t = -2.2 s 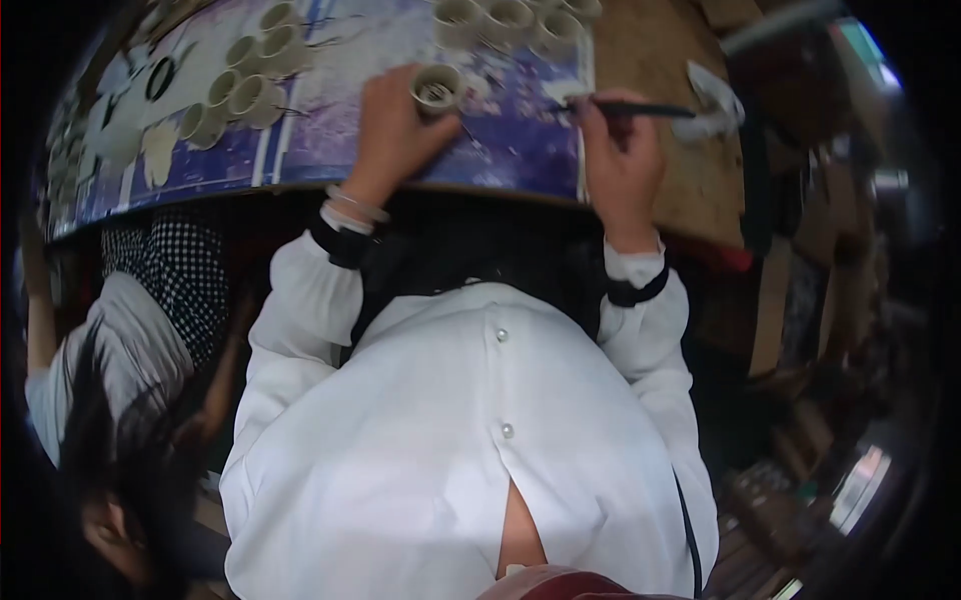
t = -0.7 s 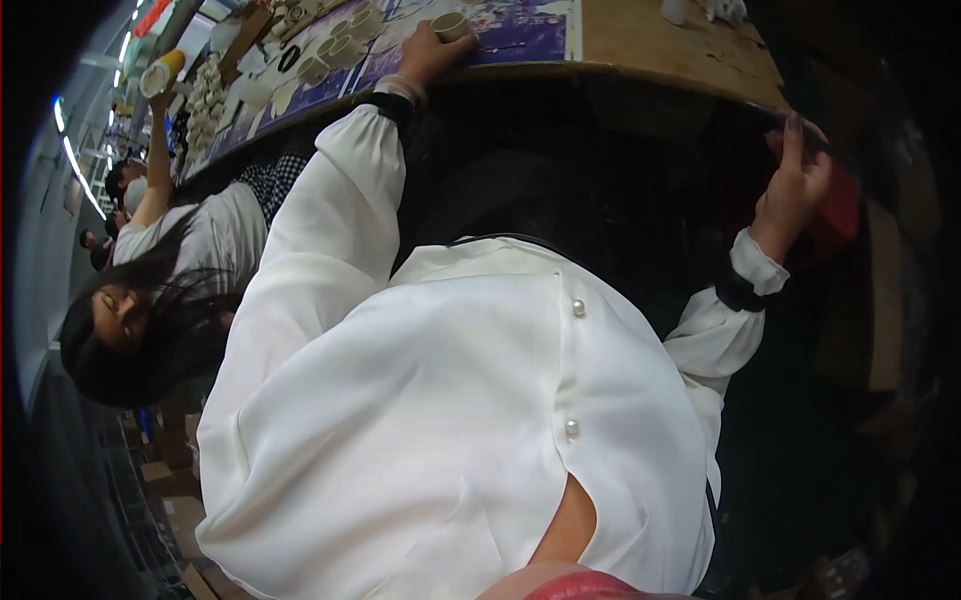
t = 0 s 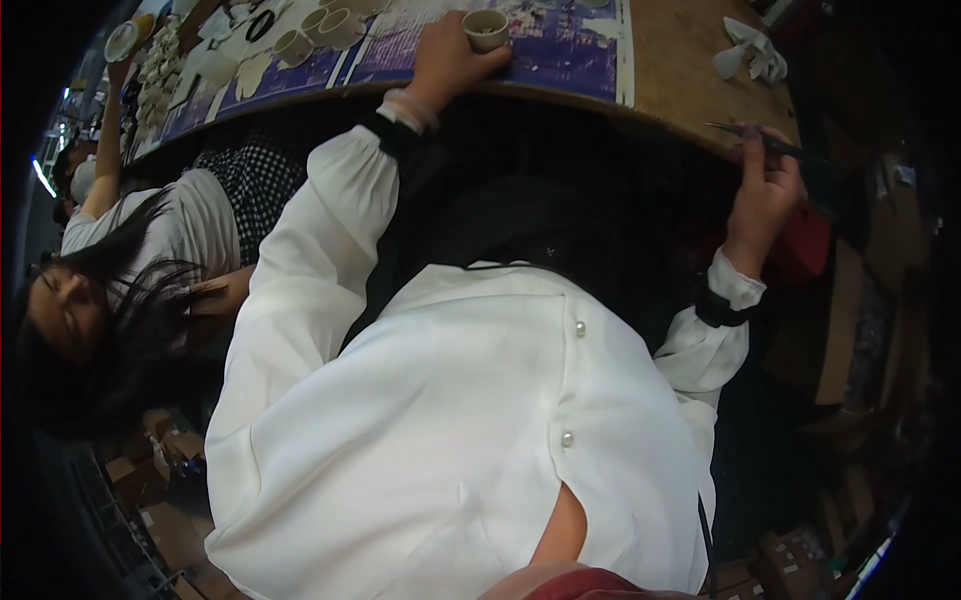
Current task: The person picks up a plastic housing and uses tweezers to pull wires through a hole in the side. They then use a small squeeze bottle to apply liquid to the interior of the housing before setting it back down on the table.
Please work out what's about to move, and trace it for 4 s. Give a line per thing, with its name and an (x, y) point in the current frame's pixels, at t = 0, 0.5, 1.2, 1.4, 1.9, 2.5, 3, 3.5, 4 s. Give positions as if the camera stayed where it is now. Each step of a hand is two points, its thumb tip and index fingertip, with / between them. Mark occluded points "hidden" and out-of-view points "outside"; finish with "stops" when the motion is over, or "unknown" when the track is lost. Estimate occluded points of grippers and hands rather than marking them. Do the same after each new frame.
cream cylindrical plastic housing with wires: (485, 30) (544, 33) (535, 26) (535, 29) (535, 26) (536, 29) (518, 20) stops
dark teal tweezers: (766, 139) (695, 46) (618, 51) (621, 49) (618, 47) (610, 52) (690, 44) (728, 62) (704, 67)
left hand: (504, 49)/(472, 25) (564, 71)/(541, 25) (563, 95)/(542, 30) (561, 98)/(540, 31) (562, 95)/(538, 29) (560, 96)/(540, 31) (555, 78)/(522, 23) outside outside
right hand: (751, 129)/(755, 120) (648, 47)/(657, 34) (586, 56)/(587, 47) (586, 55)/(586, 44) (587, 53)/(588, 43) (582, 57)/(586, 49) (639, 42)/(647, 35) (692, 57)/(696, 52) (678, 65)/(670, 57)

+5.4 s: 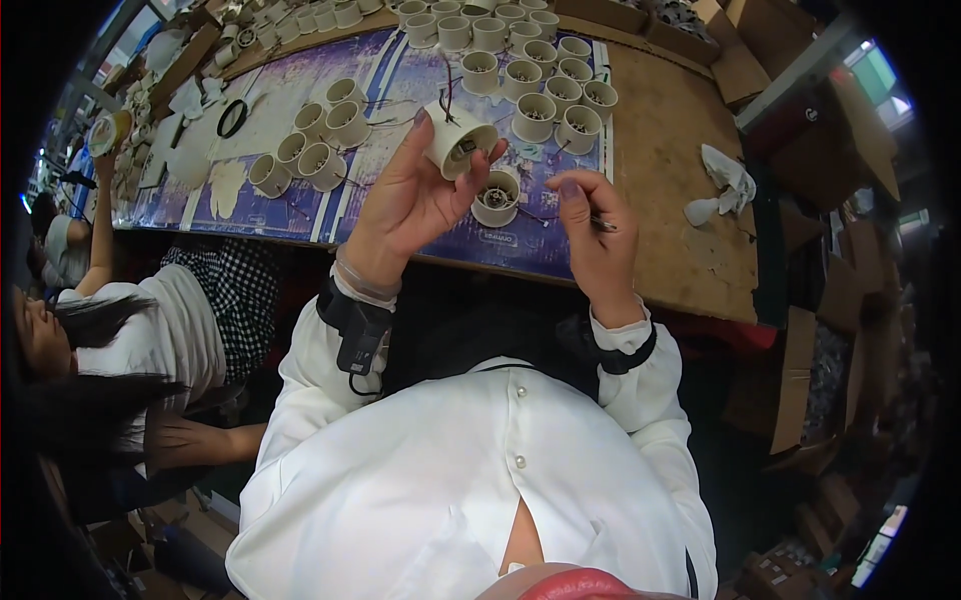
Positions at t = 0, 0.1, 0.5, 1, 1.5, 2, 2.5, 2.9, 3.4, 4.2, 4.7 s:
cream cylindrical plastic housing with wires: (458, 141) (460, 140) (469, 155) (494, 183) (496, 190) (495, 190) (496, 205) (487, 198) (505, 193) (495, 247) (473, 249)
dark teal tweezers: (599, 223) (593, 226) (643, 216) (565, 232) (557, 229) (532, 265) (531, 299) (524, 292) (558, 267) (536, 321) (529, 300)
left hand: (417, 116)/(483, 123) (418, 121)/(481, 123) (486, 181)/(473, 130) (513, 219)/(491, 142) (511, 224)/(491, 153) (517, 229)/(489, 161) (517, 244)/(491, 170) (509, 240)/(491, 164) (524, 233)/(510, 155) (517, 286)/(514, 214) (498, 286)/(476, 214)
right hand: (566, 184)/(549, 185) (559, 187)/(545, 188) (599, 179)/(589, 177) (534, 213)/(537, 194) (540, 208)/(538, 195) (556, 231)/(535, 211) (549, 250)/(534, 239) (542, 241)/(529, 234) (543, 230)/(538, 215) (545, 268)/(533, 262) (515, 261)/(512, 254)

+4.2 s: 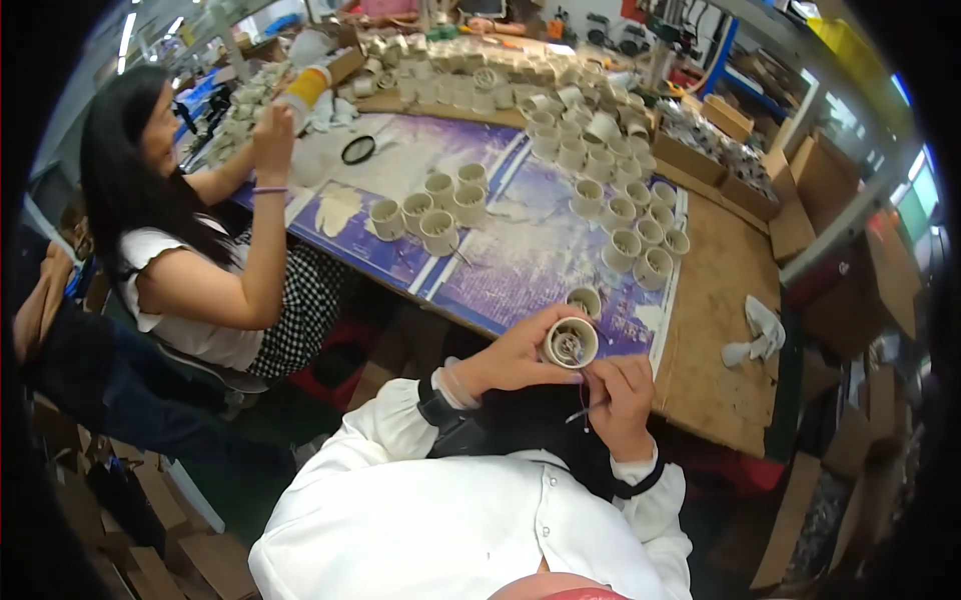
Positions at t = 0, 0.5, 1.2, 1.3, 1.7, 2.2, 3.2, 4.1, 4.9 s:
dark teal tweezers: (586, 411) (583, 393) (576, 412) (580, 416) (580, 395) (593, 381) (583, 391) (641, 361) (624, 357)
left hand: (579, 379)/(591, 322) (562, 376)/(563, 313) (569, 383)/(579, 323) (573, 385)/(581, 326) (573, 381)/(576, 328) (580, 364)/(579, 313) (575, 368)/(581, 314) (574, 369)/(581, 319) (577, 369)/(585, 321)
right hand: (603, 370)/(597, 363) (579, 360)/(580, 353) (591, 377)/(587, 366) (595, 379)/(589, 367) (591, 374)/(586, 363) (598, 359)/(596, 348) (600, 371)/(593, 350) (616, 350)/(620, 340) (603, 350)/(605, 343)

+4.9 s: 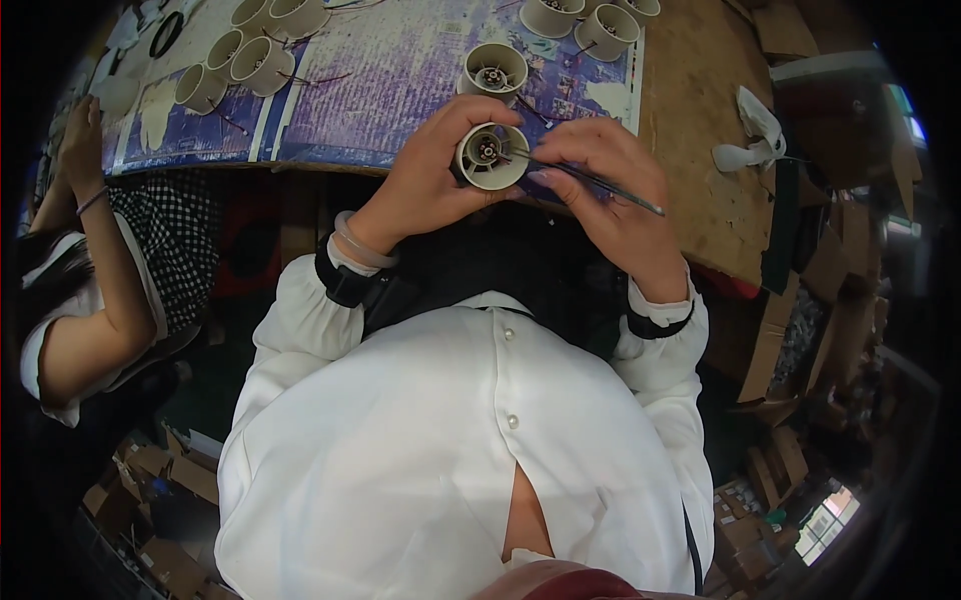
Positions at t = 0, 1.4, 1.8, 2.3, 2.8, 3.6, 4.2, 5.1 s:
cream cylindrical plastic housing with wires: (493, 156) (489, 155) (478, 154) (472, 157) (469, 155) (466, 144) (484, 160) (471, 150)
dark teal tweezers: (586, 177) (559, 167) (542, 219) (541, 245) (603, 219) (550, 221) (566, 188) (561, 213)
left hand: (512, 192)/(511, 121) (508, 187)/(510, 121) (504, 184)/(498, 122) (498, 186)/(488, 122) (499, 186)/(486, 120) (501, 202)/(484, 106) (512, 202)/(495, 122) (511, 202)/(483, 105)
right hand: (549, 168)/(550, 157) (526, 167)/(532, 155) (517, 192)/(519, 185) (515, 203)/(517, 197) (562, 196)/(560, 191) (524, 166)/(518, 154) (524, 158)/(525, 155) (531, 165)/(530, 158)

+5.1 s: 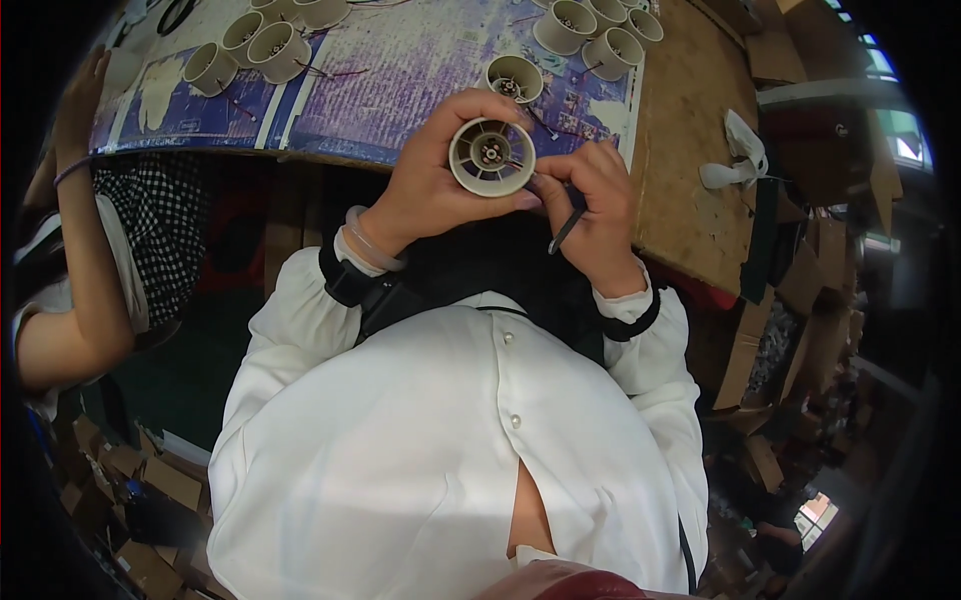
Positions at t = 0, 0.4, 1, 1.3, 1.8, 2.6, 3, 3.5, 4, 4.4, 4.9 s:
cream cylindrical plastic housing with wires: (491, 156) (479, 144) (472, 139) (476, 138) (501, 169) (483, 161) (491, 159) (504, 160) (493, 159) stops
dark teal tweezers: (569, 222) (568, 233) (523, 254) (518, 266) (536, 249) (529, 244) (644, 179) (660, 195) (576, 163) (574, 153) (564, 155)
left hand: (526, 208)/(512, 115) (517, 207)/(498, 99) (478, 157)/(497, 93) (489, 162)/(501, 102) (519, 223)/(526, 139) (509, 202)/(507, 130) (513, 191)/(512, 128) (517, 193)/(523, 129) (502, 186)/(508, 126) unknown
right hand: (544, 175)/(544, 169) (545, 170)/(545, 159) (531, 185)/(524, 166) (530, 206)/(518, 184) (546, 209)/(536, 189) (546, 200)/(530, 178) (621, 150)/(600, 138) (614, 178)/(612, 162) (535, 166)/(543, 155) (530, 157)/(538, 147) (522, 158)/(530, 150)

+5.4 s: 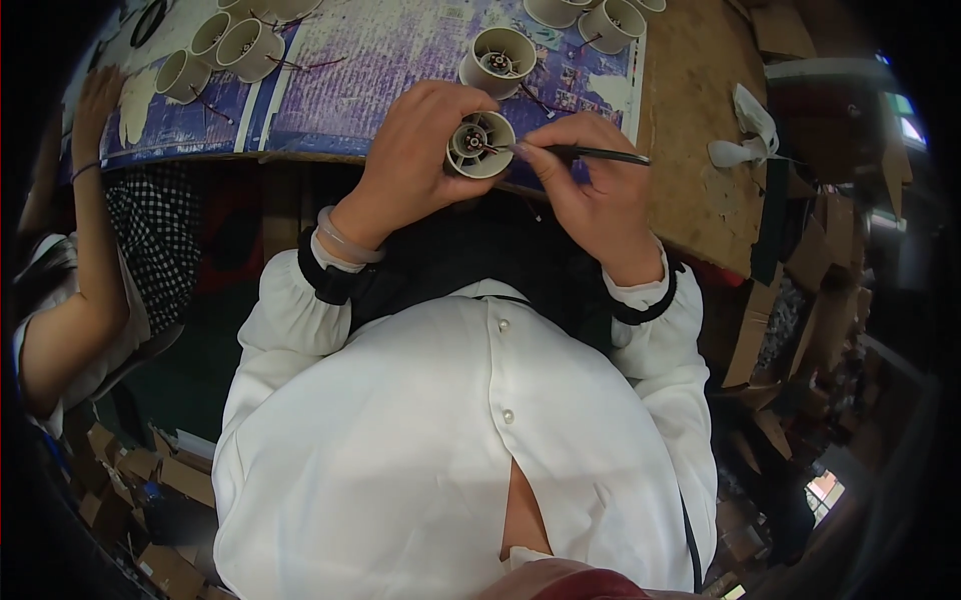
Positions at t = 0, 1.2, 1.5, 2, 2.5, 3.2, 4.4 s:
cream cylindrical plastic housing with wires: (480, 144) (459, 120) (457, 111) (442, 96) (449, 102) (461, 102) (476, 129)
dark teal tweezers: (574, 151) (681, 130) (542, 185) (574, 170) (556, 170) (535, 177) (636, 141)
left hand: (493, 168)/(496, 106) (495, 159)/(481, 83) (493, 155)/(474, 71) (467, 129)/(464, 53) (472, 115)/(469, 51) (489, 139)/(480, 56) (499, 154)/(471, 84)
right hand: (529, 148)/(540, 136) (609, 125)/(618, 105) (537, 178)/(540, 161) (548, 171)/(555, 154) (545, 151)/(543, 142) (526, 159)/(536, 131) (599, 134)/(592, 110)

